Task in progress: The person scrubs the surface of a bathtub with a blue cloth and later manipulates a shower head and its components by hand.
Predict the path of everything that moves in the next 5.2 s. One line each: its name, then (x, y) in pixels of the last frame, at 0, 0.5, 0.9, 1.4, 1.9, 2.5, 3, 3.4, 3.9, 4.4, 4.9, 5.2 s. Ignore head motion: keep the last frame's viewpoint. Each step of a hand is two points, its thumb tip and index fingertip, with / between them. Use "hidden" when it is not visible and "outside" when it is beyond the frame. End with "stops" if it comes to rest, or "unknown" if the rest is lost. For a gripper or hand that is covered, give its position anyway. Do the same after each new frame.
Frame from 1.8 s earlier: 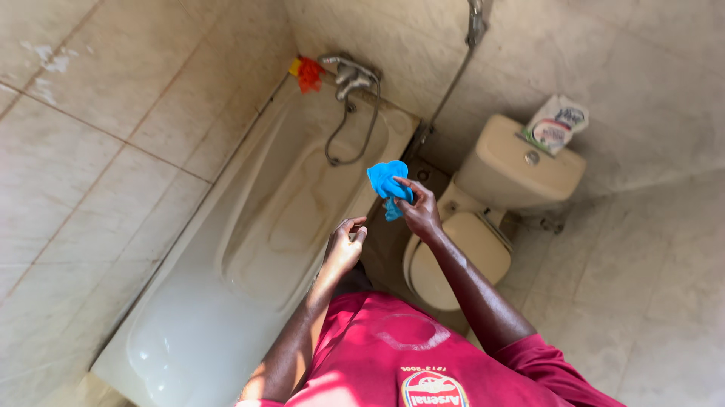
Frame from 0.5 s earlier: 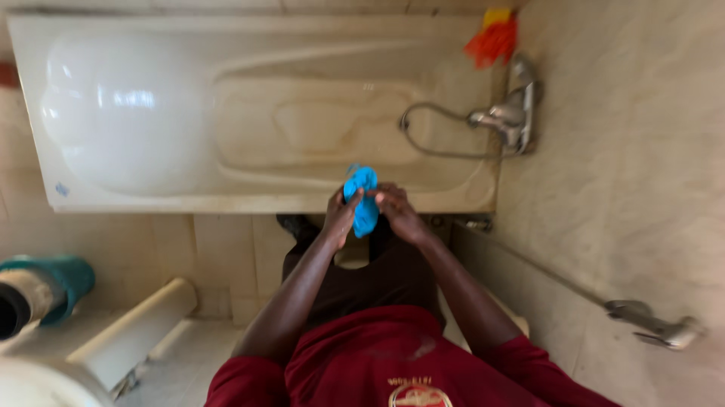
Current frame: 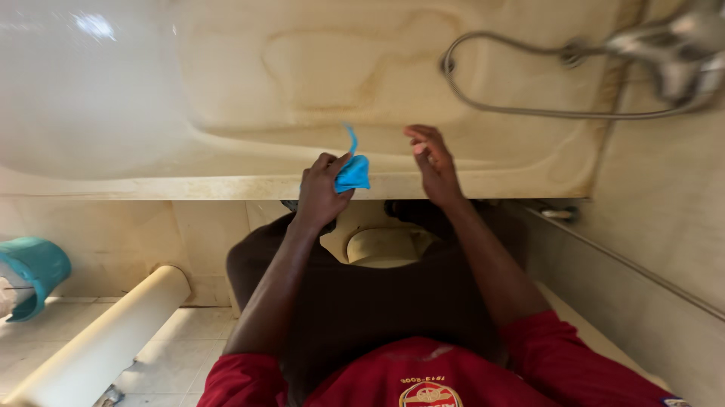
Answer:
blue cloth: (352, 173) (375, 186) (405, 181) (442, 178) (333, 179) (432, 178) (306, 177) (289, 189) (392, 179) (437, 160) (313, 147) (386, 138)
left hand: (351, 189)/(350, 155) (379, 197)/(380, 164) (428, 194)/(424, 164) (461, 190)/(472, 167) (356, 186)/(346, 164) (456, 187)/(460, 168) (330, 183)/(330, 161) (308, 196)/(313, 176) (410, 191)/(423, 180) (465, 171)/(472, 159) (317, 151)/(325, 148) (399, 144)/(399, 145)
right hand: (417, 148)/(407, 133) (458, 133)/(458, 120) (505, 125)/(502, 112) (509, 117)/(503, 106) (509, 117)/(503, 109) (502, 110)/(500, 103) (494, 110)/(489, 102) (478, 111)/(475, 103) (504, 111)/(502, 102) (528, 110)/(521, 104) (525, 109)/(516, 102) (524, 109)/(515, 102)

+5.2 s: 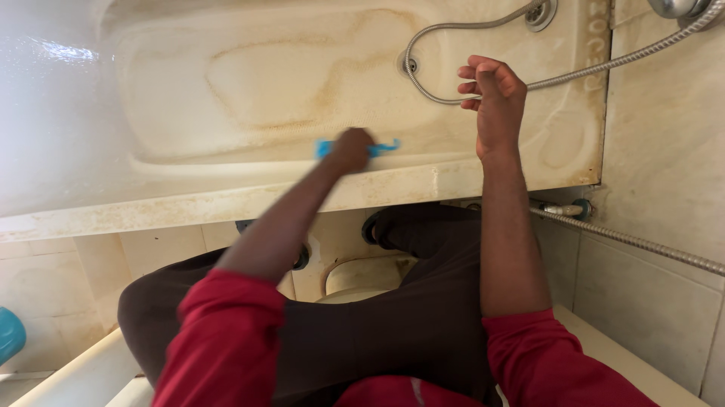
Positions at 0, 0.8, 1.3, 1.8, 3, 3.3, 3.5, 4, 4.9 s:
blue cloth: (346, 149) (386, 157) (195, 184) (213, 195) (439, 172) (351, 178) (293, 185) (300, 163) (297, 182)
left hand: (362, 154)/(363, 156) (400, 190)/(417, 179) (219, 215)/(232, 203) (249, 223)/(254, 208) (447, 200)/(471, 192) (366, 203)/(387, 198) (320, 218)/(332, 187) (334, 166)/(325, 160) (315, 210)/(333, 196)
right hand: (483, 65)/(471, 62) (468, 70)/(456, 66) (408, 72)/(401, 70) (390, 77)/(385, 76) (492, 72)/(483, 66) (469, 72)/(461, 65) (453, 72)/(444, 66) (449, 72)/(440, 69) (435, 72)/(430, 67)

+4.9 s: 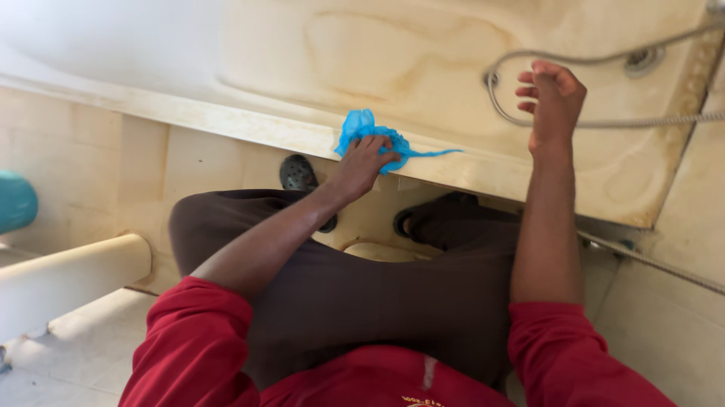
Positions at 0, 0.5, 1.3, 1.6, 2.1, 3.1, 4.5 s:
blue cloth: (369, 137) (294, 130) (282, 127) (260, 120) (185, 113) (32, 84) (470, 12)
left hand: (375, 168)/(397, 160) (306, 164)/(327, 132) (312, 142)/(308, 115) (288, 121)/(278, 99) (216, 112)/(186, 94) (62, 56)/outside (479, 16)/outside
right hand: (537, 71)/(532, 67) (488, 77)/(486, 72) (442, 86)/(440, 75) (375, 77)/(371, 66) (181, 37)/(172, 33) (27, 88)/(41, 96) outside/(541, 20)

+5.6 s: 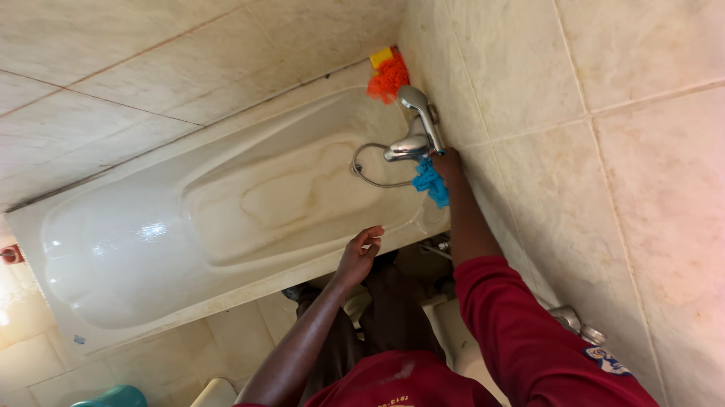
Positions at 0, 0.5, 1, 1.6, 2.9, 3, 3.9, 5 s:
blue cloth: (431, 182) (422, 181) (303, 283) (150, 323) (110, 335) (124, 318) (182, 250) (119, 320)
chrome handheld shower head: (419, 110) (422, 99) (188, 255) (74, 310) (171, 296) (169, 303) (96, 312) (88, 289)
left hand: (377, 244)/(380, 228) (362, 244)/(365, 227) (270, 242)/(263, 221) (130, 323)/(154, 302) (185, 314)/(200, 315) (181, 318)/(196, 319) (157, 331)/(163, 303) (168, 316)/(151, 303)
right hand: (432, 148)/(432, 153) (427, 152)/(426, 157) (292, 250)/(289, 237) (140, 300)/(131, 277) (111, 350)/(75, 326) (117, 323)/(96, 305) (194, 242)/(186, 231) (83, 326)/(97, 305)

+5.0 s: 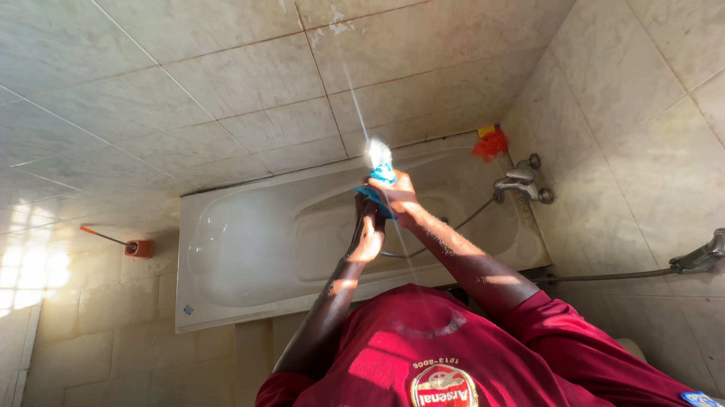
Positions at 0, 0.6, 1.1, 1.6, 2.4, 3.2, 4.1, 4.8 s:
blue cloth: (379, 185) (367, 213) (362, 213) (372, 220) (389, 227) (366, 164) (385, 170) (373, 178)
chrome handheld shower head: (379, 156) (352, 190) (343, 186) (336, 183) (315, 185) (368, 184) (383, 194) (358, 179)
left hand: (381, 212)/(380, 195) (355, 192)/(360, 184) (345, 187)/(355, 178) (336, 182)/(354, 184) (322, 188)/(324, 186) (368, 185)/(361, 167) (385, 215)/(373, 180) (361, 196)/(358, 171)
right hand: (367, 178)/(366, 177) (364, 214)/(365, 202) (351, 217)/(367, 214) (373, 222)/(371, 208) (388, 232)/(383, 229) (369, 173)/(364, 145) (399, 144)/(379, 153) (383, 185)/(379, 164)

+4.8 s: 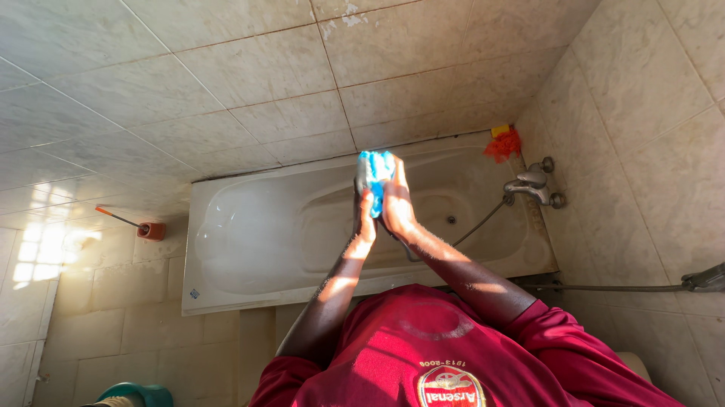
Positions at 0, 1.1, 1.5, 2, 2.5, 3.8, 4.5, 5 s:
blue cloth: (378, 176) (365, 203) (364, 202) (376, 209) (391, 221) (375, 166) (405, 165) (398, 178)
chrome handheld shower head: (364, 176) (341, 177) (342, 176) (337, 179) (328, 181) (380, 195) (390, 186) (383, 169)
left hand: (365, 194)/(364, 168) (319, 183)/(360, 166) (331, 182)/(354, 162) (331, 178)/(344, 168) (311, 179)/(336, 173) (365, 195)/(384, 183) (407, 209)/(403, 190) (397, 207)/(403, 198)
right hand: (388, 184)/(385, 162) (366, 205)/(368, 192) (360, 217)/(366, 184) (369, 227)/(383, 194) (383, 223)/(382, 223) (366, 196)/(360, 166) (409, 147)/(406, 150) (397, 166)/(396, 162)

